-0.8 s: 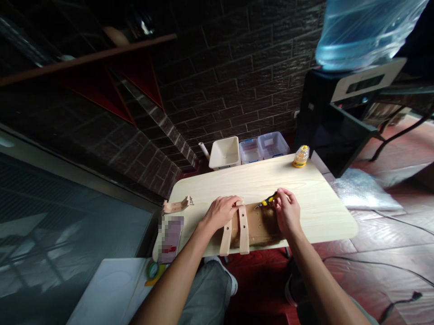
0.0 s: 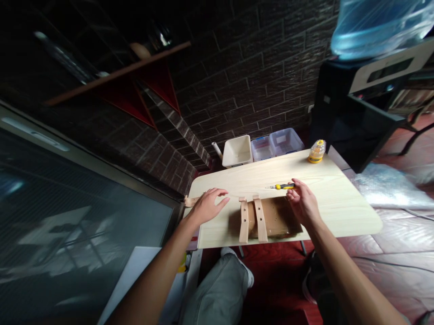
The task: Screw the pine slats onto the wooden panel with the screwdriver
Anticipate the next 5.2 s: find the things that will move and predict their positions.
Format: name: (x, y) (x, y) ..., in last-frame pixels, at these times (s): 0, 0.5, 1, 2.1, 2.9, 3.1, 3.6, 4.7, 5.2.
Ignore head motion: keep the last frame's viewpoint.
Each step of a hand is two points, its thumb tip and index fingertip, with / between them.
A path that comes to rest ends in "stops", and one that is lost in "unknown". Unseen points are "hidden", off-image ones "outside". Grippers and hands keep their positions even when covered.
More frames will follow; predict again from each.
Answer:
yellow and black screwdriver: (281, 187) (272, 192) (266, 191) (268, 189) (274, 190) (279, 189) (279, 206) (280, 196) (274, 192)
small metal screw: hidden hidden hidden hidden (221, 214) (230, 213) (250, 210) (254, 206) (256, 213)
left hand: (227, 199)/(228, 195) (189, 205)/(194, 201) (199, 190)/(198, 187) (200, 184)/(203, 185) (218, 217)/(220, 216) (225, 216)/(227, 214) (247, 214)/(254, 211) (251, 207)/(255, 207) (253, 213)/(257, 215)
right hand: (293, 183)/(296, 184) (283, 192)/(281, 189) (274, 182)/(273, 182) (276, 178)/(274, 178) (286, 182)/(283, 180) (290, 179)/(284, 180) (272, 190)/(276, 195) (279, 179)/(278, 185) (271, 181)/(274, 187)

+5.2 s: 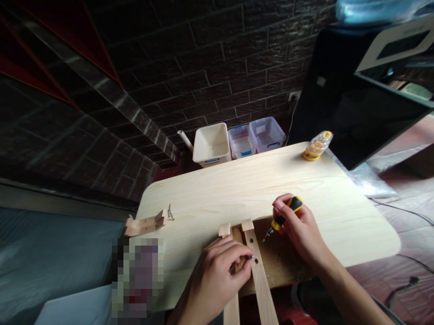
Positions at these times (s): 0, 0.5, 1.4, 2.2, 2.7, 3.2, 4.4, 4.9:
yellow and black screwdriver: (281, 219) (274, 225) (277, 225) (273, 228) stops
right hand: (276, 202)/(278, 209) (262, 216)/(267, 224) (264, 216)/(270, 226) (261, 224)/(267, 231) (260, 224)/(268, 233) (261, 224)/(268, 232) (260, 223)/(266, 231) (260, 223)/(265, 230)

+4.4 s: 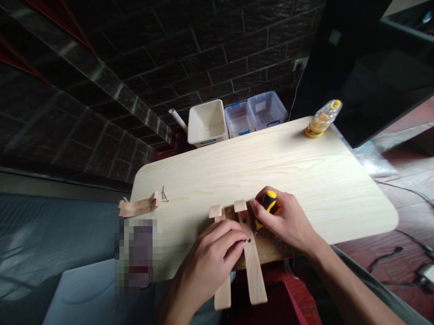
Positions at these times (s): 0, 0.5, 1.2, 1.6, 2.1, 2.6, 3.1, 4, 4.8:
yellow and black screwdriver: (265, 207) (265, 207) (265, 210) (265, 210) (277, 227) (269, 233) (270, 234) (277, 212) (281, 216)
right hand: (252, 204)/(258, 212) (252, 204)/(257, 211) (251, 203)/(259, 211) (252, 203)/(259, 211) (270, 208)/(272, 219) (262, 216)/(266, 227) (261, 218)/(266, 227) (277, 188)/(282, 202) (288, 195)/(282, 212)

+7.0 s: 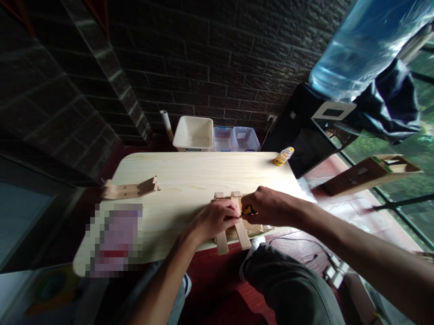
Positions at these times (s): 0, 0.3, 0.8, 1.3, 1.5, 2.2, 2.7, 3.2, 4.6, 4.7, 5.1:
right hand: (249, 217)/(247, 217) (249, 216)/(247, 217) (247, 217)/(245, 217) (247, 216)/(243, 215) (247, 215)/(243, 214) (249, 215)/(245, 214) (248, 219)/(245, 214) (244, 200)/(238, 212) (256, 222)/(238, 216) (256, 222)/(239, 219) (256, 218)/(244, 221)

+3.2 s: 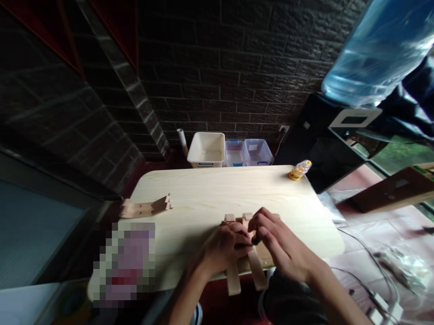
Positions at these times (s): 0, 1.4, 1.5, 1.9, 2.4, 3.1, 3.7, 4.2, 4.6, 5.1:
yellow and black screwdriver: (256, 237) (270, 251) (274, 250) (269, 242) (267, 227) (272, 244) (261, 241) (259, 236) (257, 236) (258, 240)
left hand: (252, 248)/(254, 250) (250, 250)/(252, 254) (250, 250)/(251, 255) (249, 251)/(249, 253) (248, 247)/(254, 247) (257, 245)/(254, 232) (256, 247)/(254, 234) (254, 246)/(252, 240) (251, 249)/(253, 250) (251, 249)/(253, 251)
right hand: (259, 228)/(252, 241) (274, 262)/(252, 251) (274, 262)/(253, 256) (274, 256)/(260, 258) (271, 233)/(252, 227) (273, 248)/(263, 241) (261, 253)/(259, 238) (257, 253)/(255, 237) (255, 250)/(255, 236) (256, 249)/(255, 234)

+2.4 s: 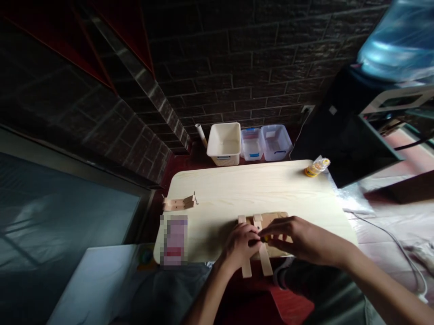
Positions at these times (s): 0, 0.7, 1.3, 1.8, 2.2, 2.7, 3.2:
yellow and black screwdriver: (267, 237) (274, 246) (266, 240) (265, 237) (263, 237) (263, 239) (266, 242)
left hand: (258, 241)/(262, 241) (265, 239)/(264, 228) (264, 241)/(264, 230) (262, 240)/(261, 234) (260, 242)/(262, 242) (260, 242)/(262, 243) (264, 241)/(262, 230)
right hand: (270, 243)/(255, 236) (274, 250)/(267, 242) (266, 250)/(265, 237) (262, 251)/(262, 237) stops

